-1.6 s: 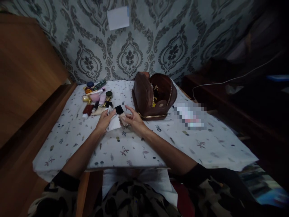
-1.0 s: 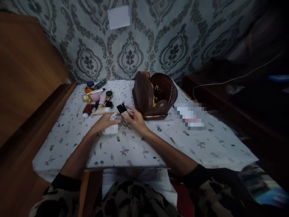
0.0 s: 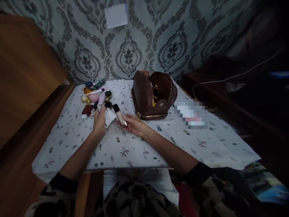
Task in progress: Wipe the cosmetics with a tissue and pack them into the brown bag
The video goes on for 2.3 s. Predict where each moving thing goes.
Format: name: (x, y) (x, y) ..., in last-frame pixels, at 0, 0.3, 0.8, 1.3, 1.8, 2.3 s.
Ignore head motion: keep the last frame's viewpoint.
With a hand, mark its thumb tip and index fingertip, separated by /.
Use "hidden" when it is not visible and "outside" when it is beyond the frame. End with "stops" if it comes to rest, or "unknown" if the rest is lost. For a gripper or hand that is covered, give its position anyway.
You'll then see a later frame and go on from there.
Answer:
white tissue: (109, 118) (111, 118) (119, 121) (119, 121) (121, 116) (114, 114)
beige foundation bottle with black cap: (119, 115) (116, 126) (122, 111) (119, 111) (122, 110) (126, 108)
left hand: (106, 104)/(107, 108) (109, 107)/(106, 108) (119, 114)/(119, 114) (118, 114)/(118, 113) (123, 119)/(123, 111) (120, 116)/(120, 108)
right hand: (120, 115)/(120, 117) (115, 126)/(114, 123) (122, 117)/(123, 112) (120, 122)/(121, 114) (124, 120)/(123, 111) (125, 112)/(126, 109)

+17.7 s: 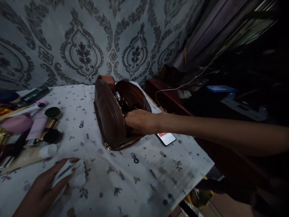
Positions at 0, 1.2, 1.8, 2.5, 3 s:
white tissue: (73, 174) (72, 174) (70, 177) (46, 177) (45, 172)
left hand: (71, 171)/(75, 159) (72, 172)/(77, 159) (72, 172)/(74, 169) (45, 174)/(50, 169) (45, 171)/(51, 167)

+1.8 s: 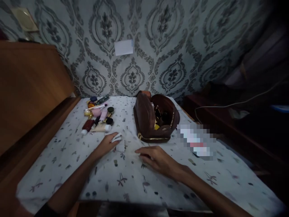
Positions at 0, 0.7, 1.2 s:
white tissue: (119, 143) (110, 136) (110, 134)
left hand: (121, 140)/(120, 141) (111, 135)/(112, 134) (111, 134)/(112, 133)
right hand: (140, 156)/(134, 154) (118, 145)/(118, 143) (115, 146)/(116, 146)

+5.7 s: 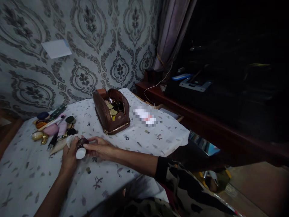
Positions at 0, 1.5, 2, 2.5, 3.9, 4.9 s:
white tissue: (70, 142) hidden hidden (68, 143) (94, 144) (70, 141)
right hand: (82, 146)/(87, 141) (87, 146)/(84, 139) (85, 142)/(83, 138) (85, 155)/(79, 138) (91, 136)/(91, 144) (81, 151)/(81, 142)

